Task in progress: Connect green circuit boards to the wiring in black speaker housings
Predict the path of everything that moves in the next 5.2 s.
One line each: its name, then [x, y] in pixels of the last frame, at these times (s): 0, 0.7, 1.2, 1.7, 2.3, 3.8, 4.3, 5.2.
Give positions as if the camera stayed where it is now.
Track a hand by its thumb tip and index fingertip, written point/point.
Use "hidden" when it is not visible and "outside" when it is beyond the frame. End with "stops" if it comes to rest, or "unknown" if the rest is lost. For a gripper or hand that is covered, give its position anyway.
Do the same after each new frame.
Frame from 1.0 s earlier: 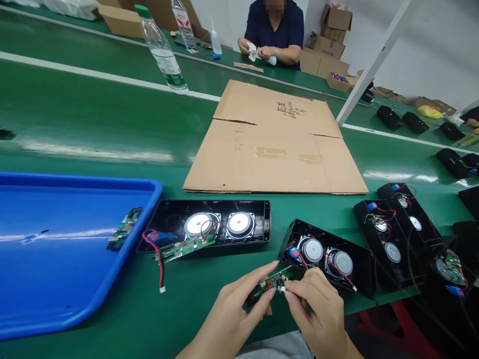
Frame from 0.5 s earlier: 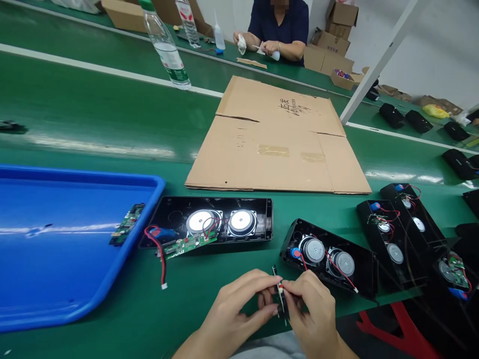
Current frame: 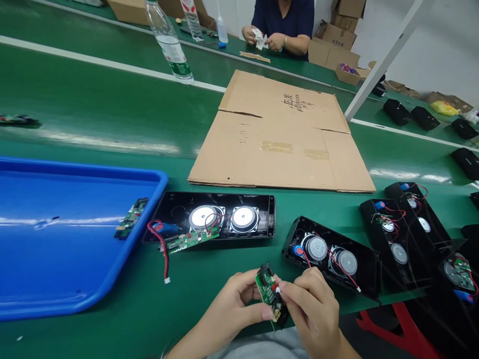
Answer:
green circuit board: [271, 296] [276, 297] [283, 294] [309, 284] [308, 266] [315, 266] [316, 269] [327, 261]
left hand: [277, 309]/[280, 286] [286, 312]/[291, 305] [286, 310]/[287, 288] [320, 291]/[319, 275] [319, 273]/[317, 259] [321, 263]/[336, 257] [324, 270]/[341, 265] [334, 266]/[335, 254]
right hand: [288, 291]/[278, 292] [290, 303]/[278, 293] [313, 295]/[302, 282] [359, 280]/[350, 281] [356, 278]/[342, 274] [328, 262]/[322, 268] [331, 263]/[323, 259] [347, 270]/[338, 274]

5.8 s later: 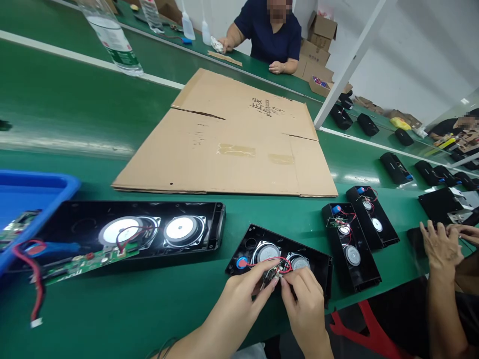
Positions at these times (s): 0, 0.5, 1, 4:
green circuit board: [271, 275] [265, 272] [264, 276] [219, 340]
left hand: [274, 276]/[283, 265] [278, 275]/[284, 259] [273, 275]/[288, 269] outside
right hand: [287, 279]/[278, 285] [285, 279]/[279, 282] [283, 277]/[283, 269] unknown

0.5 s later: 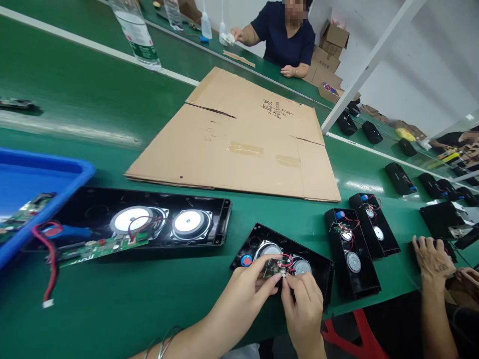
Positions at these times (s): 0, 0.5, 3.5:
green circuit board: [272, 271] [272, 275] [228, 334]
left hand: [282, 275]/[288, 260] [277, 275]/[291, 271] outside/[5, 166]
right hand: [287, 280]/[281, 283] [286, 278]/[285, 270] unknown

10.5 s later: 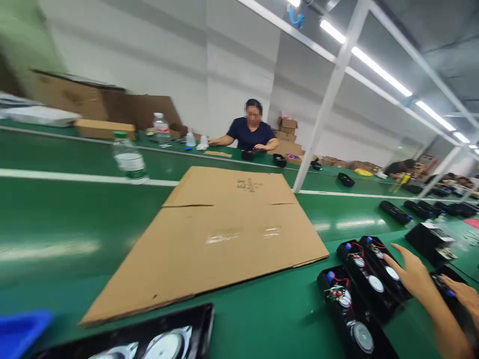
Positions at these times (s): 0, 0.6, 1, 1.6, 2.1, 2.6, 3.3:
black speaker housing: [131, 344] outside outside outside stops
right hand: [382, 258]/[387, 249] outside/[221, 295] outside/[278, 311] outside outside outside outside

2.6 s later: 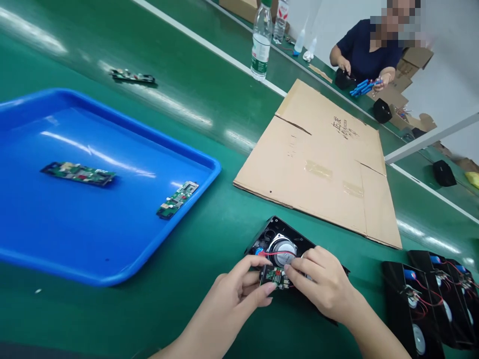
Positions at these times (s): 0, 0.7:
left hand: [277, 282]/[273, 271] [285, 294]/[279, 280]
right hand: [292, 276]/[286, 274] [297, 302]/[281, 286]

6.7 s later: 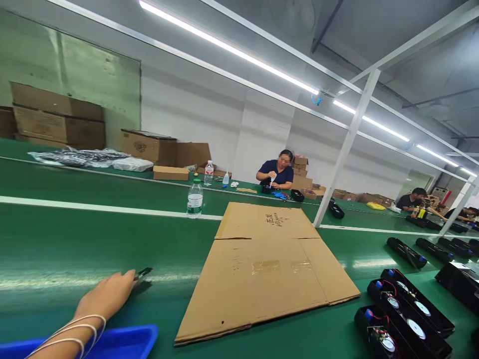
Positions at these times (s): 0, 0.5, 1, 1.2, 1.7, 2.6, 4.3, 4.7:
green circuit board: [142, 273] [226, 297] [237, 285] [239, 288] [237, 300] [154, 356] [231, 269] [230, 270]
flattened cardboard box: [267, 254] [267, 254] [276, 244] [282, 246] [277, 251] stops
left hand: [131, 273]/[133, 292] [222, 304]/[221, 300] [242, 291]/[239, 287] [243, 295]/[241, 288] [238, 311]/[238, 301] outside/[155, 357] [233, 276]/[231, 274] [233, 275]/[231, 274]

